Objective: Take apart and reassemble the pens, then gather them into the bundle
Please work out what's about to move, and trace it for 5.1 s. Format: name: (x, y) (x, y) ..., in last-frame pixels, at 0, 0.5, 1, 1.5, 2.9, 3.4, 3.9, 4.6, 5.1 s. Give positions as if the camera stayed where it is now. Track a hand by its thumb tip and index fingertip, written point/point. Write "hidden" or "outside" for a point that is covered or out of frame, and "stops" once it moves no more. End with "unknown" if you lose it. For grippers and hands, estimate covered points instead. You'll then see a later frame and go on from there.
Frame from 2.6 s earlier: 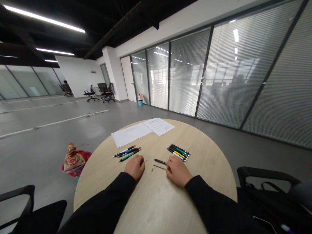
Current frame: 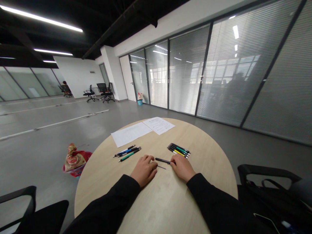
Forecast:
black pen barrel: (165, 161) (165, 161) (167, 161) (166, 153) (162, 160) (163, 158) (163, 158) (162, 159) (162, 160)
thin ink refill: (160, 167) (163, 171) (159, 160) (147, 153) (151, 160) (149, 157) (150, 158) (151, 159) hidden
left hand: (157, 169)/(158, 167) (162, 169)/(160, 172) (156, 163)/(159, 163) (142, 156)/(145, 157) (149, 162)/(152, 162) (147, 159)/(148, 157) (147, 158)/(148, 159) (149, 160)/(150, 160) (149, 160)/(150, 162)

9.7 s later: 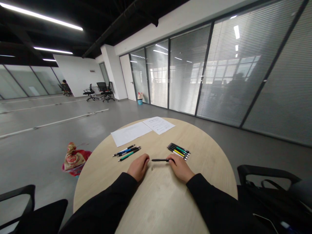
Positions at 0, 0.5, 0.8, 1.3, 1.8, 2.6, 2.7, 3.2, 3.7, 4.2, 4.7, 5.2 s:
left hand: (149, 160)/(149, 162) (150, 161)/(150, 163) (149, 161)/(150, 159) (149, 161)/(150, 162) (149, 161)/(150, 162) (150, 161)/(150, 164) (150, 161)/(150, 164) (149, 161)/(150, 163) (149, 162)/(150, 164) (149, 161)/(150, 163) (153, 165)/(149, 168) (152, 167)/(150, 170)

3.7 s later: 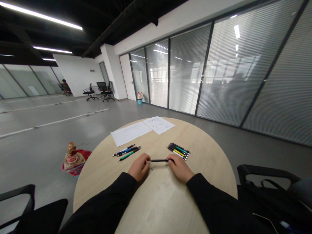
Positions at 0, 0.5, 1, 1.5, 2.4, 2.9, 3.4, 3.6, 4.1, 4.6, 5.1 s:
silver pen tip cone: (152, 169) (152, 169) hidden hidden (149, 158) stops

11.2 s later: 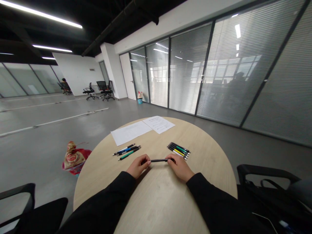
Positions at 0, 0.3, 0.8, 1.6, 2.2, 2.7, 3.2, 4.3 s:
black pen barrel: (160, 161) (160, 160) (159, 159) (150, 165) stops
silver pen tip cone: (150, 161) (150, 161) (149, 159) (146, 154) (149, 152) stops
left hand: (152, 162)/(149, 165) (152, 161)/(149, 165) (151, 159)/(148, 162) (147, 155)/(146, 158) (152, 159)/(152, 161) (151, 158)/(152, 160) (151, 159)/(151, 162) (153, 162)/(152, 162)
right hand: (169, 160)/(165, 161) (169, 161)/(165, 161) (168, 161)/(165, 161) (158, 182)/(152, 179) (155, 184)/(153, 183) (156, 185)/(153, 184) stops

